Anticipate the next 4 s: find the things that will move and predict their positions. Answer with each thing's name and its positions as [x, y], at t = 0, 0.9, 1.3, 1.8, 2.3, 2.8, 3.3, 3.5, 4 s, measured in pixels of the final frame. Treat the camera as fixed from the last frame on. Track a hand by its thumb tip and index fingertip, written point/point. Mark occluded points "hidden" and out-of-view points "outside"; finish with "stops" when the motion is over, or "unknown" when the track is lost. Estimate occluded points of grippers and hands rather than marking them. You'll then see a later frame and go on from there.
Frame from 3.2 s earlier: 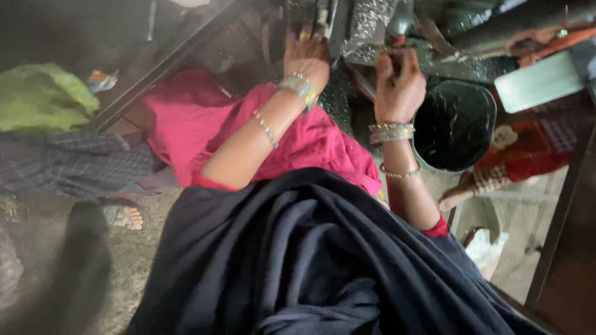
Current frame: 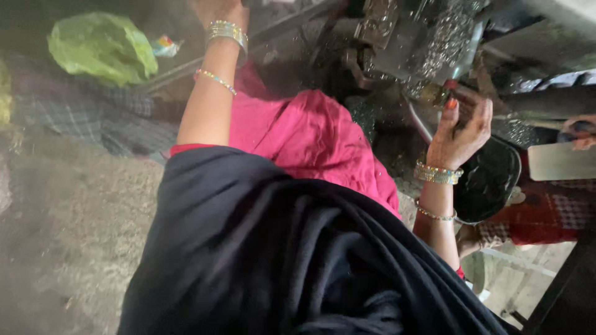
metal machine lever handle: [418, 121] [418, 121] [418, 121] [418, 121] [426, 114] [390, 125] [396, 124] [403, 117] [399, 131]
small cylindrical metal workpiece: hidden hidden hidden [368, 33] [382, 34] [388, 42] [392, 42] [391, 40] hidden
right hand: [449, 106]/[474, 100] [447, 99]/[454, 93] [446, 95]/[453, 91] [432, 97]/[443, 97] [413, 102]/[429, 103] [371, 140]/[383, 145] [382, 127]/[394, 128] [384, 133]/[400, 135] [384, 138]/[399, 138]

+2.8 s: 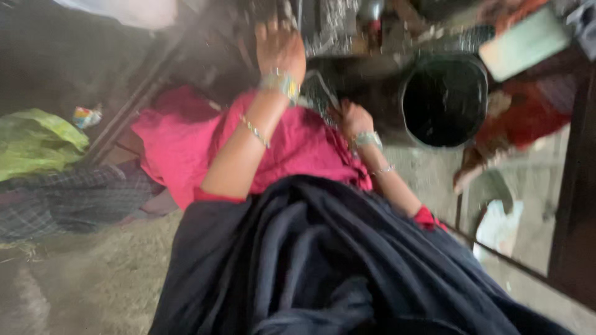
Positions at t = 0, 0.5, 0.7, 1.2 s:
metal machine lever handle: [327, 92] [326, 90] [330, 80] [334, 95]
left hand: [295, 32]/[291, 27] [300, 22]/[294, 16] [302, 28]/[296, 23] [310, 9]/[306, 5]
right hand: [325, 113]/[340, 112] [326, 97]/[340, 91] [332, 101]/[350, 95] [334, 106]/[349, 99]

